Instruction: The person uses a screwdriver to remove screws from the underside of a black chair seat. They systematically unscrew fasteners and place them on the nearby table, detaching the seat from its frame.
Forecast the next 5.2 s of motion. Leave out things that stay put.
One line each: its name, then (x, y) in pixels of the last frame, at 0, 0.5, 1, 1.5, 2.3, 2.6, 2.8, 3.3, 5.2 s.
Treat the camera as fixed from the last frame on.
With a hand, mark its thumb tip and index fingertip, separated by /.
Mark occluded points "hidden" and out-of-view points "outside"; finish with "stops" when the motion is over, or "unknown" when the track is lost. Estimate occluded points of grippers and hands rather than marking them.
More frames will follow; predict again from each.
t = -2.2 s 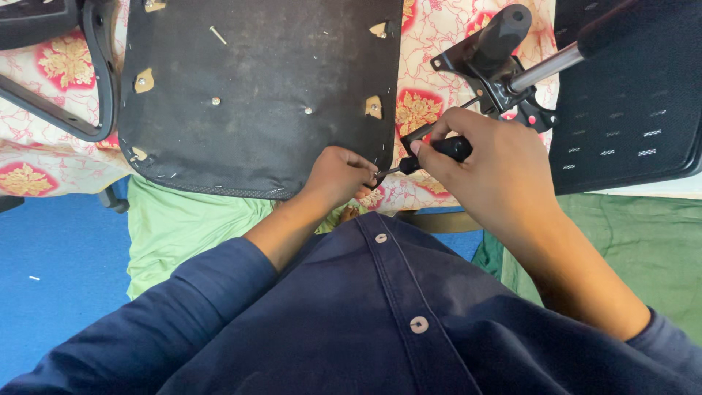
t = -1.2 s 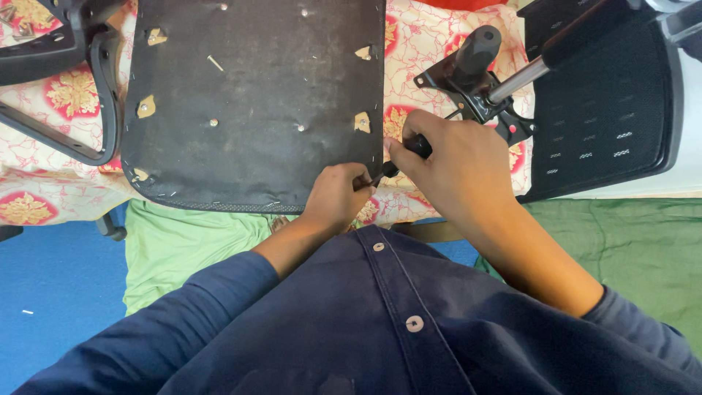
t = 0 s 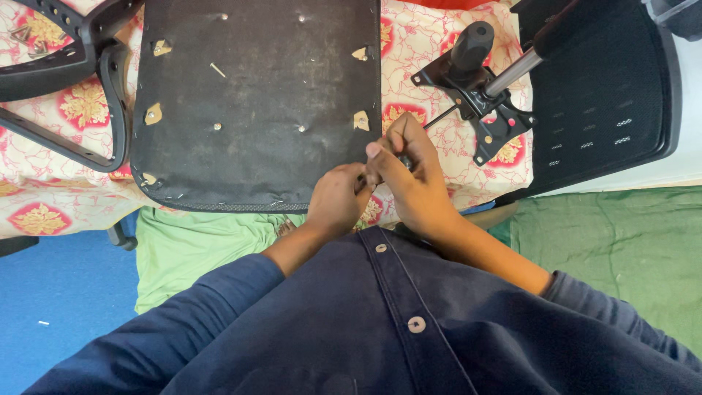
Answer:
black-handled screwdriver: (399, 162) (394, 160) (392, 148) (393, 143) (385, 157) (385, 151) (388, 159) (391, 154) (392, 143)
left hand: (371, 187)/(367, 180) (325, 167)/(317, 133) (276, 149)/(246, 118) stops
right hand: (372, 147)/(391, 150) (395, 127)/(403, 134) (404, 120)/(403, 122) (403, 118)/(386, 123) (379, 129)/(393, 129) (388, 129)/(379, 130) (385, 127)/(404, 128) (396, 123)/(408, 127) (405, 115)/(389, 127)

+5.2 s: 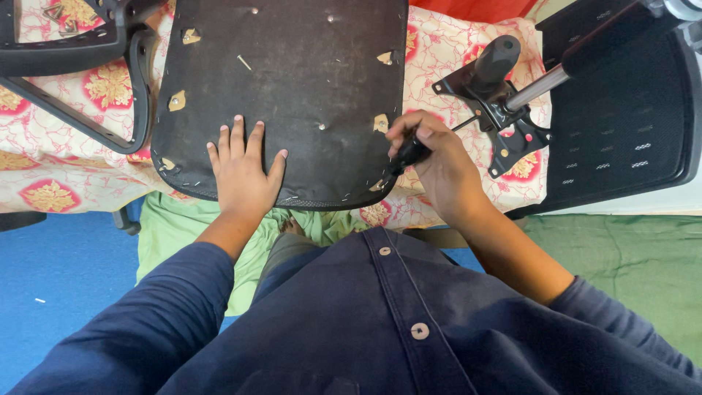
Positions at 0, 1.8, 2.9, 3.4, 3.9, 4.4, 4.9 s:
right hand: (421, 128)/(404, 138) (422, 130)/(412, 132) (421, 125)/(404, 133) (425, 125)/(406, 132) (411, 125)/(408, 136) (409, 131)/(412, 137) (404, 133)/(402, 137)

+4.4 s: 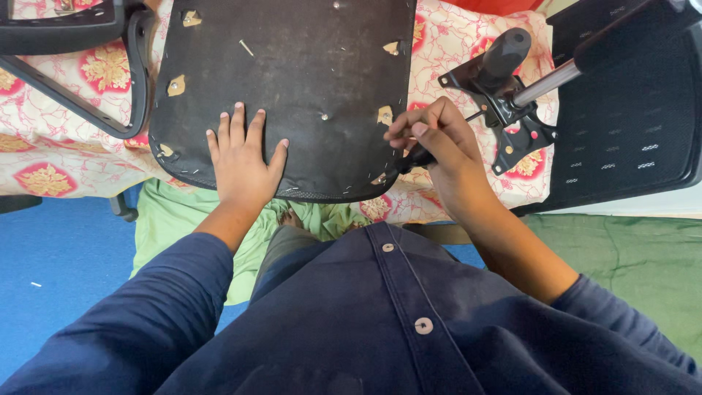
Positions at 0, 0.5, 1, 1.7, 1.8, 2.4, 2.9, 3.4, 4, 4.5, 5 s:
black-handled screwdriver: (414, 159) (406, 151) (406, 144) (406, 147) (409, 158) (408, 157) (403, 157) (405, 146) (406, 149) (406, 160) (402, 152)
right hand: (421, 123)/(424, 130) (416, 126)/(413, 130) (422, 117)/(390, 118) (422, 123)/(408, 126) (419, 127)/(419, 130) (418, 124)/(423, 128) (411, 132)/(407, 137) (422, 122)/(391, 124) (417, 118)/(401, 128) (406, 129)/(420, 137) (419, 130)/(397, 140)

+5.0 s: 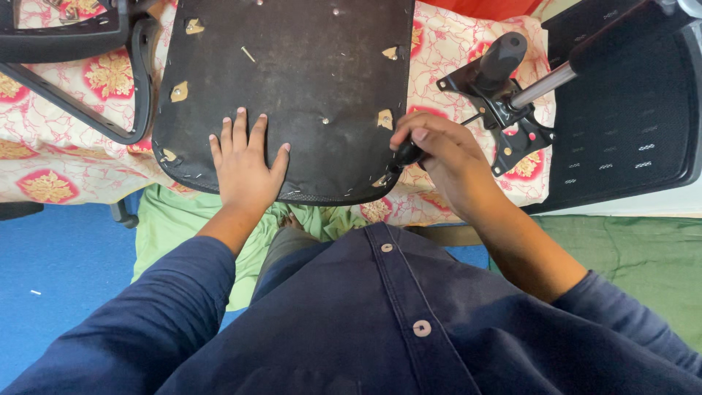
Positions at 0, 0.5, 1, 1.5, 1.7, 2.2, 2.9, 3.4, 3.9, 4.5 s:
black-handled screwdriver: (405, 155) (409, 148) (402, 159) (408, 156) (400, 169) (408, 164) (396, 173) (396, 173) (389, 160) (379, 145)
right hand: (421, 134)/(400, 143) (390, 147)/(401, 143) (401, 175)/(418, 149) (400, 167)/(414, 138) (404, 185)/(405, 147) (405, 171)/(436, 149) (398, 168)/(424, 154) (393, 183)/(419, 165) (383, 172)/(412, 165) (365, 149)/(389, 137)

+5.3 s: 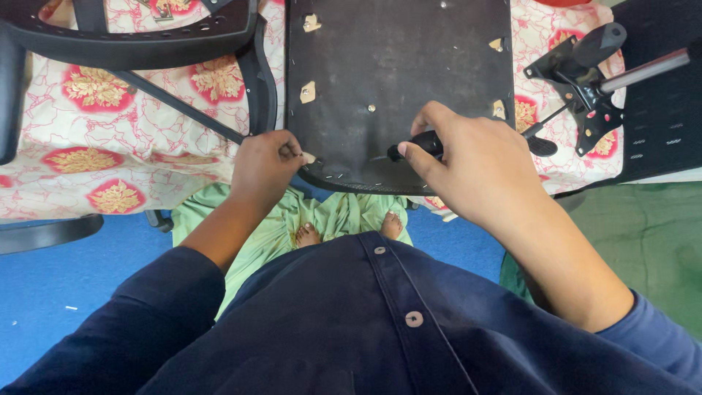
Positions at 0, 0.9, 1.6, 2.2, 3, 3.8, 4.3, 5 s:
black-handled screwdriver: (417, 146) (335, 138) (331, 135) (297, 123) (311, 119) (300, 120) (294, 131) (297, 117)
left hand: (306, 159)/(295, 156) (311, 164)/(308, 157) (311, 166)/(310, 157) (318, 167)/(302, 159) (317, 165)/(301, 157) (315, 168)/(301, 156) (315, 169)/(302, 155) (310, 177)/(300, 157)
right hand: (402, 150)/(420, 135) (326, 141)/(342, 122) (319, 138)/(338, 119) (277, 122)/(295, 102) (302, 71)/(295, 98) (300, 87)/(283, 105) (272, 100)/(275, 109) (294, 85)/(282, 92)

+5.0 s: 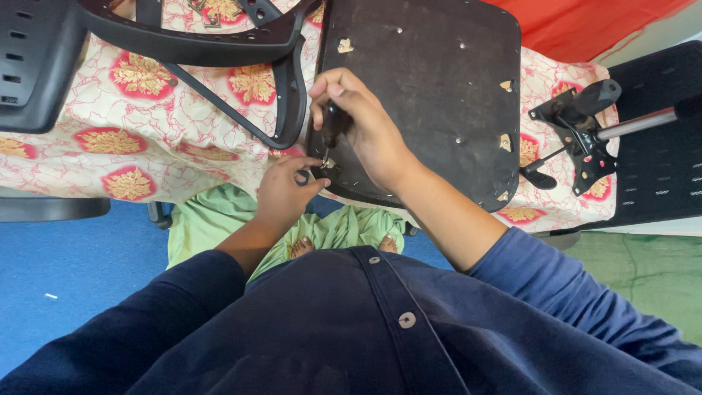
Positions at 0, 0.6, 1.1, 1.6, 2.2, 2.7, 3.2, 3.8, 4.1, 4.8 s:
black-handled screwdriver: (331, 124) (335, 120) (352, 131) (315, 112) (342, 125) (345, 125) (332, 126) (335, 119) stops
left hand: (327, 184)/(319, 164) (299, 77)/(331, 90) (379, 95)/(362, 108) (310, 42)/(325, 75) (353, 78)/(361, 116) (366, 73)/(359, 102) (357, 74)/(336, 94) (346, 60)/(342, 92) (347, 63)/(350, 106) (339, 53)/(351, 111)
right hand: (333, 95)/(320, 100) (316, 120)/(342, 105) (346, 126)/(359, 71) (333, 185)/(335, 160) (331, 174)/(329, 161) (328, 172)/(339, 169) (332, 175)/(323, 161) (334, 169)/(327, 158) (331, 171)/(335, 162) (333, 173)/(332, 161)

